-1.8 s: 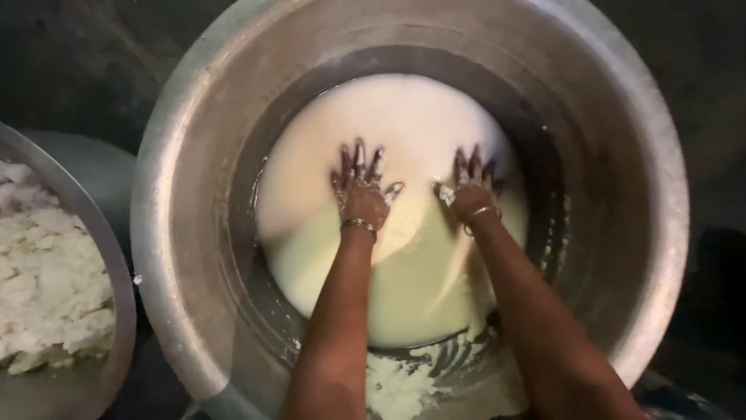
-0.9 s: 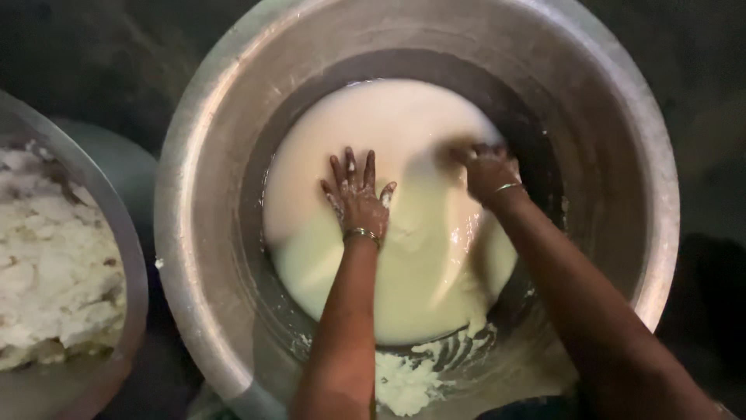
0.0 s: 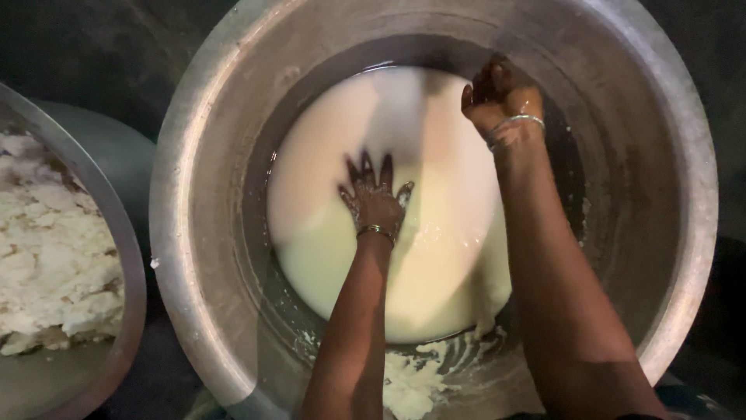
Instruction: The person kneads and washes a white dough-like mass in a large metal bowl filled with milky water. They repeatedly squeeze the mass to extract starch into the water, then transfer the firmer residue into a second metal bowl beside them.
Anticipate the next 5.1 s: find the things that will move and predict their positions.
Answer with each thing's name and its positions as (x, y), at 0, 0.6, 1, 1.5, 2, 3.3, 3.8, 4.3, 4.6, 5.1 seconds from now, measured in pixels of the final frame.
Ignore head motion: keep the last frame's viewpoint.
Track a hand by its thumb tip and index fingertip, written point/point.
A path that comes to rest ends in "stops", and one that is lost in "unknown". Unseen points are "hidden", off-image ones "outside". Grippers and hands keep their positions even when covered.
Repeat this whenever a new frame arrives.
left hand: (410, 184)/(386, 153) (410, 184)/(385, 154) (411, 190)/(388, 151) (414, 183)/(389, 151) (414, 182)/(392, 149) (414, 178)/(393, 146) (415, 179)/(394, 148) (397, 196)/(392, 179) (402, 194)/(397, 158) (397, 194)/(388, 161)
right hand: (498, 69)/(498, 66) (535, 97)/(536, 104) (487, 114)/(485, 106) (488, 69)/(492, 54) (535, 113)/(532, 125) outside/(719, 14) outside (520, 113)/(511, 115) (490, 147)/(509, 128) (445, 154)/(428, 156)

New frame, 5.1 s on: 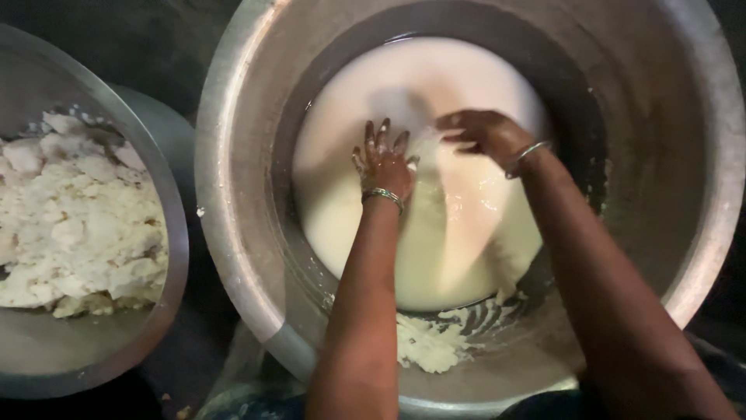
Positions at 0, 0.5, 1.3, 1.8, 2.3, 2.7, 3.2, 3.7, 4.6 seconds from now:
crumbly white dough scraps: (430, 343) (430, 343) (417, 350) (441, 313) hidden hidden hidden hidden hidden
left hand: (415, 161)/(406, 130) (397, 149)/(386, 120) unknown
right hand: (462, 116)/(445, 120) (461, 114)/(452, 115) (390, 311)/(365, 299) (423, 331)/(411, 316) (466, 324)/(457, 333) (414, 153)/(419, 121) (420, 240)/(420, 208) (454, 296)/(450, 267) (454, 243)/(484, 261)

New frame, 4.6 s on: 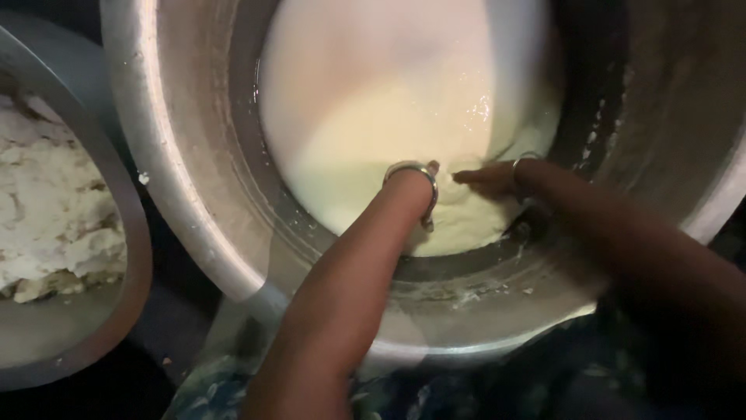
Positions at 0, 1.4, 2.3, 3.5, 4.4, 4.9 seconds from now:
white dough lump: hidden (445, 139) (489, 156) (473, 141) (525, 134) (524, 136)
left hand: (434, 228)/(419, 200) (475, 111)/(437, 52) (414, 134)/(457, 92) (430, 79)/(481, 65) (507, 93)/(517, 57) (584, 126)/(563, 99)
right hand: (447, 179)/(477, 196) (452, 68)/(408, 81) (557, 125)/(516, 83) (449, 174)/(468, 147) (614, 80)/(540, 52) (577, 80)/(528, 64)

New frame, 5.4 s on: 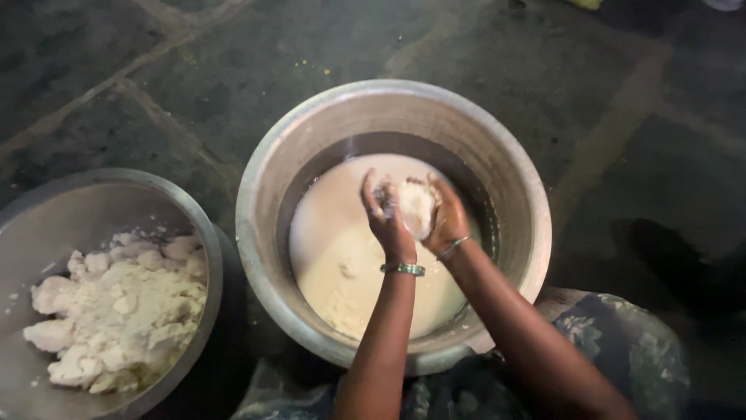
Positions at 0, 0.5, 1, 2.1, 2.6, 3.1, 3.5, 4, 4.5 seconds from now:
white dough lump: (414, 208) (418, 205) (436, 204) (440, 208) (428, 203) (407, 208) (439, 199) (448, 199) (446, 204)
left hand: (392, 187)/(381, 173) (385, 190)/(393, 174) (450, 187)/(429, 170) (456, 198)/(446, 184) (439, 182)/(423, 174) (364, 177)/(386, 167) (421, 168)/(405, 153) (466, 189)/(452, 169) (458, 197)/(450, 181)
right hand: (431, 178)/(412, 180) (446, 172)/(429, 167) (458, 174)/(436, 180) (460, 185)/(437, 185) (445, 181)/(425, 184) (443, 171)/(427, 169) (466, 170)/(440, 169) (470, 180)/(444, 179) (459, 178)/(446, 179)

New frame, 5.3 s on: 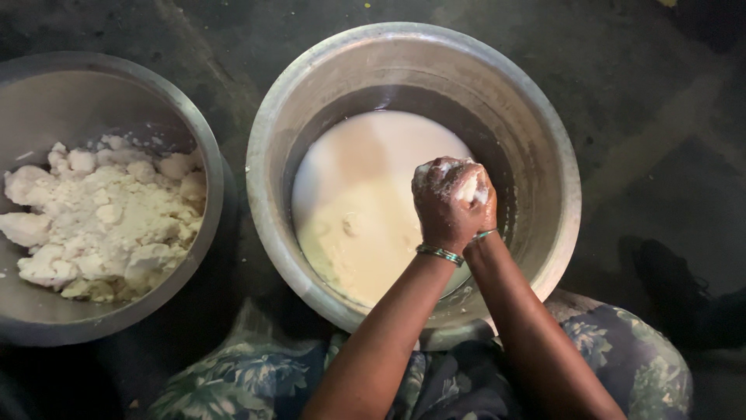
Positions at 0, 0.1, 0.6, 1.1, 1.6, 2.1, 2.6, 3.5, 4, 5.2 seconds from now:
white dough lump: (464, 188) (464, 188) (463, 187) (458, 170) (469, 176) (476, 181) (469, 179) (452, 163) (437, 161) (473, 168)
left hand: (481, 184)/(479, 169) (481, 184)/(479, 170) (480, 186)/(480, 169) (431, 132)/(436, 120) (451, 135)/(454, 125) (510, 178)/(494, 142) (495, 176)/(497, 159) (463, 151)/(459, 141) (408, 136)/(420, 130) (501, 166)/(496, 137)
right hand: (479, 158)/(467, 153) (479, 159)/(466, 152) (480, 160)/(465, 160) (498, 137)/(465, 143) (506, 139)/(466, 127) (501, 155)/(472, 141) (494, 166)/(465, 163) (474, 143)/(455, 146) (480, 132)/(459, 123) (487, 152)/(470, 147)

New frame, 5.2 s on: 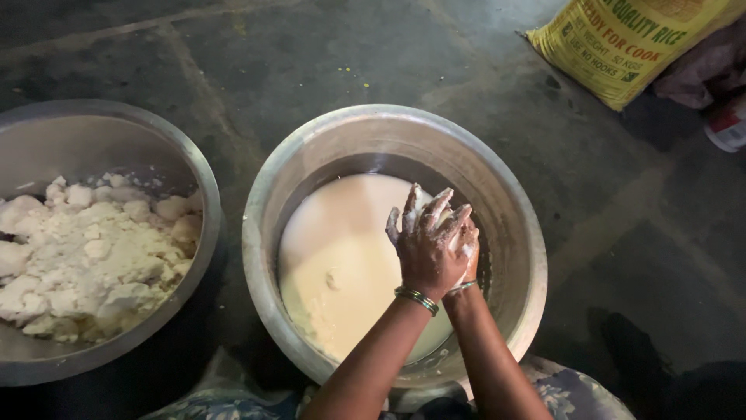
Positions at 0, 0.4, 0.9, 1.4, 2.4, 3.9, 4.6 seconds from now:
white dough lump: (449, 234) (444, 241) (441, 251) (439, 252) (433, 254) (436, 258) (428, 247)
left hand: (473, 235)/(469, 210) (463, 237)/(464, 221) (463, 243)/(462, 229) (463, 248)/(463, 238) (455, 249)/(455, 239) (457, 250)/(456, 242) (454, 236)/(438, 215)
right hand: (462, 221)/(447, 215) (460, 228)/(446, 225) (452, 231)/(440, 232) (447, 229)/(437, 235) (441, 232)/(433, 239) (443, 232)/(435, 238) (442, 224)/(429, 228)

